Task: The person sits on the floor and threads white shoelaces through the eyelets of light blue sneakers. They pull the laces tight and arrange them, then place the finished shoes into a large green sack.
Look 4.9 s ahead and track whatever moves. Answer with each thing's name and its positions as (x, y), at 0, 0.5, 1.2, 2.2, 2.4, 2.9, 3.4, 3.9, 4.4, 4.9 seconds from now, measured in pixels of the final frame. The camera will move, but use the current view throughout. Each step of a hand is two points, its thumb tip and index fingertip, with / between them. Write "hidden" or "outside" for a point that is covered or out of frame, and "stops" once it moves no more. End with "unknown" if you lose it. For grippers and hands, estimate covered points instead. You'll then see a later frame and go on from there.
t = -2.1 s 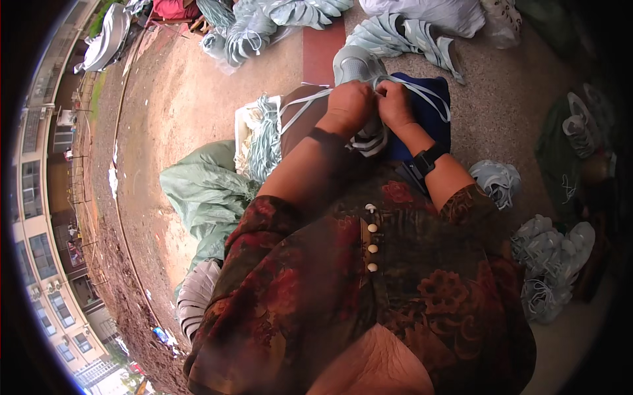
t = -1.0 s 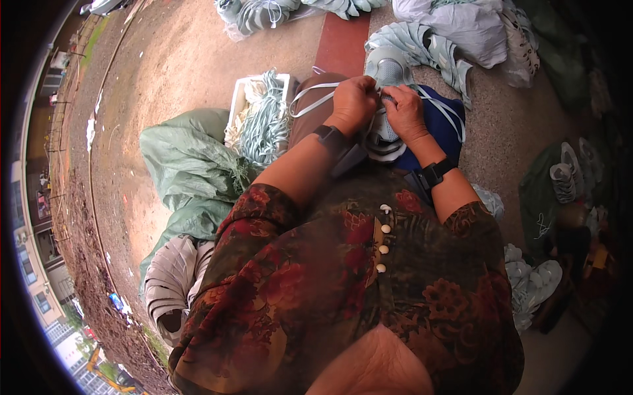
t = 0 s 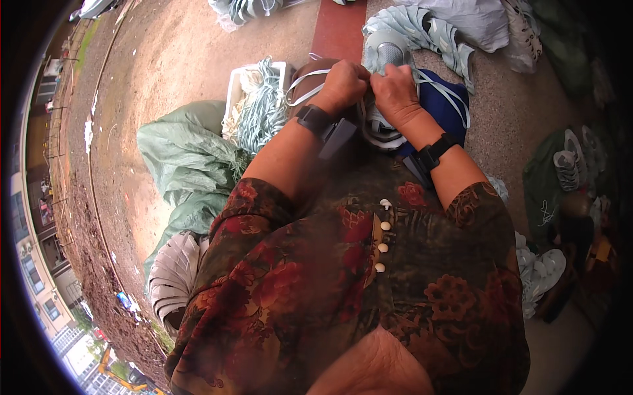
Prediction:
light blue sneaker: (380, 107) (388, 100) (381, 94) (388, 91) stops
pale flat shoelace: (374, 75) (398, 79) (388, 83) (389, 78) (391, 79) (389, 79) (390, 83) stops
left hand: (366, 83)/(366, 78) (385, 96)/(377, 88) (297, 93)/(293, 93) (365, 73)/(362, 71) (375, 75)/(374, 77) (369, 68)/(365, 73) (367, 67)/(356, 71) (291, 71)/(286, 74) (352, 90)/(350, 82) (314, 93)/(313, 86)
right hand: (375, 85)/(376, 84) (444, 83)/(443, 85) (500, 112)/(505, 121) (416, 68)/(412, 70) (416, 72)/(411, 76) (417, 78)/(418, 88) (412, 85)/(417, 96) (478, 99)/(479, 94) (466, 116)/(469, 119) (488, 126)/(487, 119)

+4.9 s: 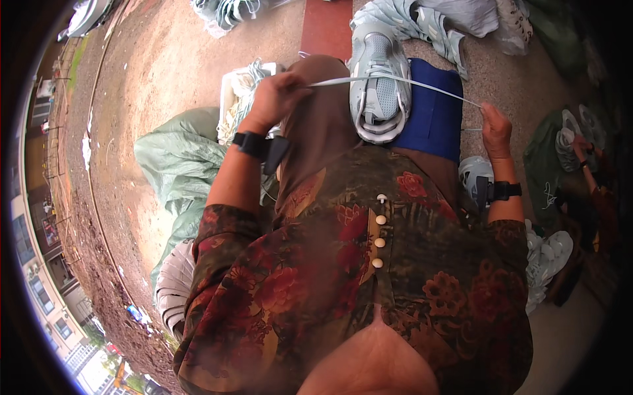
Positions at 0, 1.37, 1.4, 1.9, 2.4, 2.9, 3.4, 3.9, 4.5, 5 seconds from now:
light blue sneaker: (379, 84) (379, 84) (379, 84) (379, 81) (385, 66) (385, 63) (372, 84) (370, 80) (374, 65) (383, 72)
pale flat shoelace: (380, 76) (376, 70) (378, 70) (377, 70) (397, 68) (399, 68) (369, 70) (372, 69) (375, 65) (385, 72)
left hand: (304, 91)/(303, 84) (347, 82)/(341, 84) (349, 80)/(344, 83) (354, 82)/(350, 84) (389, 88)/(386, 85) (386, 84)/(381, 85) (358, 82)/(356, 85) (357, 77)/(356, 74) (362, 80)/(356, 84) (362, 93)/(358, 85)
right hand: (485, 110)/(483, 103) (405, 77)/(409, 83) (403, 76)/(408, 81) (395, 75)/(403, 76) (395, 90)/(398, 84) (399, 86)/(401, 85) (380, 82)/(378, 77) (375, 88)/(372, 79) (376, 84)/(376, 81) (379, 112)/(380, 105)

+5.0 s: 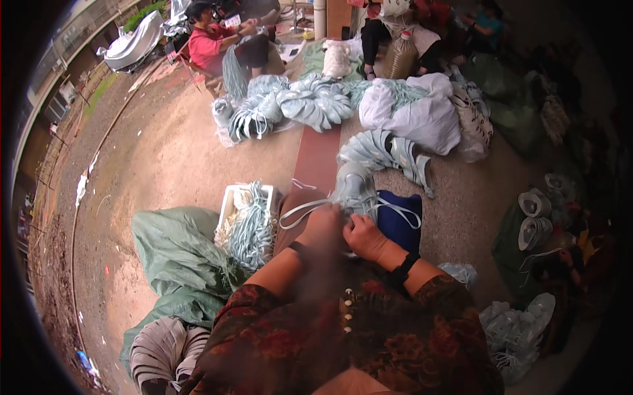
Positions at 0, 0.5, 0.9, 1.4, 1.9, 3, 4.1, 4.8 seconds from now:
light blue sneaker: (356, 203) (353, 203) (353, 199) (353, 209) (355, 208) (351, 202) (360, 196) (363, 223)
pale flat shoelace: (358, 202) (358, 201) (360, 201) (354, 203) (357, 202) (354, 199) (365, 199) (371, 197)
left hand: (340, 220)/(337, 213) (340, 223)/(335, 220) (339, 218)/(336, 219) (333, 214)/(331, 211) (349, 229)/(352, 222) (349, 213)/(347, 214) (359, 215)/(358, 212) (367, 182)/(368, 186)
right hand: (353, 234)/(353, 229) (363, 243)/(361, 236) (342, 217)/(345, 213) (346, 244)/(350, 245) (367, 228)/(367, 224) (366, 214)/(362, 213) (375, 204)/(374, 203) (375, 203)/(371, 201)

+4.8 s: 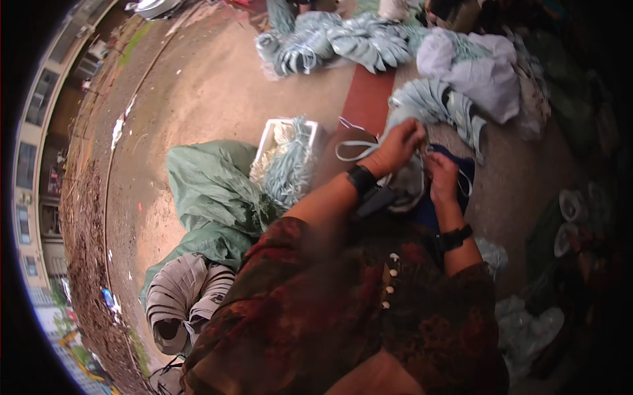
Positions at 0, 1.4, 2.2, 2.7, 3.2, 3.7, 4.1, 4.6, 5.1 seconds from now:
light blue sneaker: (408, 178) (398, 157) (402, 156) (403, 152) (400, 161) stops
pale flat shoelace: (423, 151) (399, 149) (404, 151) (405, 147) (403, 150) (403, 162) (403, 161) (407, 158) (407, 155)
left hand: (423, 134)/(423, 137) (388, 172)/(389, 169) (391, 170)/(398, 163) (393, 166)/(393, 161) (383, 162)/(381, 163) (241, 146)/(239, 152) (349, 150)/(345, 135) (394, 158)/(394, 157) (391, 155)/(381, 148)
right hand: (426, 158)/(423, 156) (409, 166)/(410, 163) (408, 165)/(411, 162) (403, 162)/(412, 159) (416, 155)/(417, 154) (512, 208)/(515, 211) (451, 172)/(453, 172) (421, 152)/(418, 156) (426, 164)/(430, 165)

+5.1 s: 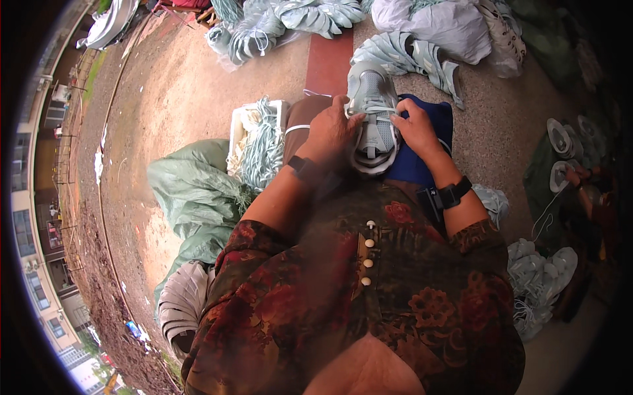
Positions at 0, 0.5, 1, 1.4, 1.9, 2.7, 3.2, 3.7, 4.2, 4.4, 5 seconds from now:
left hand: (357, 114)/(346, 110) (348, 130)/(342, 109) (353, 112)/(352, 102) (361, 110)/(355, 107) (329, 124)/(328, 124) (238, 189)/(239, 190) (268, 160)/(269, 163) (343, 113)/(342, 116) (348, 111)/(345, 114) (348, 105)/(346, 110) (357, 107)/(351, 107)
right hand: (398, 116)/(402, 116) (410, 130)/(418, 115) (392, 113)/(393, 103) (388, 100)/(386, 96) (396, 121)/(388, 116) (501, 185)/(501, 185) (470, 169)/(472, 172) (394, 110)/(400, 115) (383, 108)/(394, 109) (384, 112)/(392, 113) (394, 113)/(395, 111)

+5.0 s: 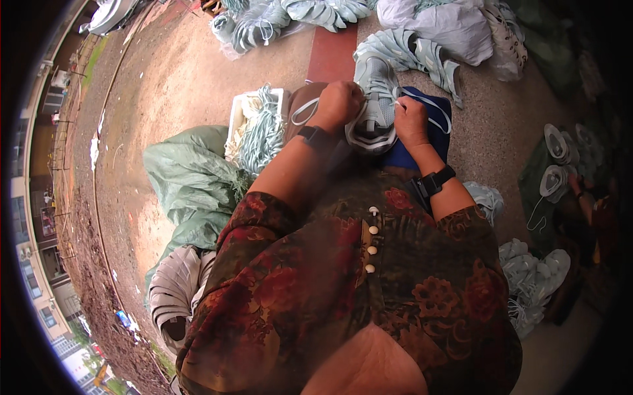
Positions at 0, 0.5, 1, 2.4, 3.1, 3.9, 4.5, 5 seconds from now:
left hand: (360, 96)/(354, 96) (356, 102)/(351, 100) (351, 102)/(348, 100) (267, 142)/(266, 138) (318, 106)/(320, 102) (297, 122)/(297, 118) (260, 142)/(256, 145) (348, 110)/(344, 113)
right hand: (396, 104)/(396, 102) (361, 106)/(366, 101) (400, 108)/(399, 109) (459, 146)/(462, 134) (396, 150)/(398, 149) (445, 130)/(445, 128) (491, 140)/(492, 144) (399, 105)/(404, 112)

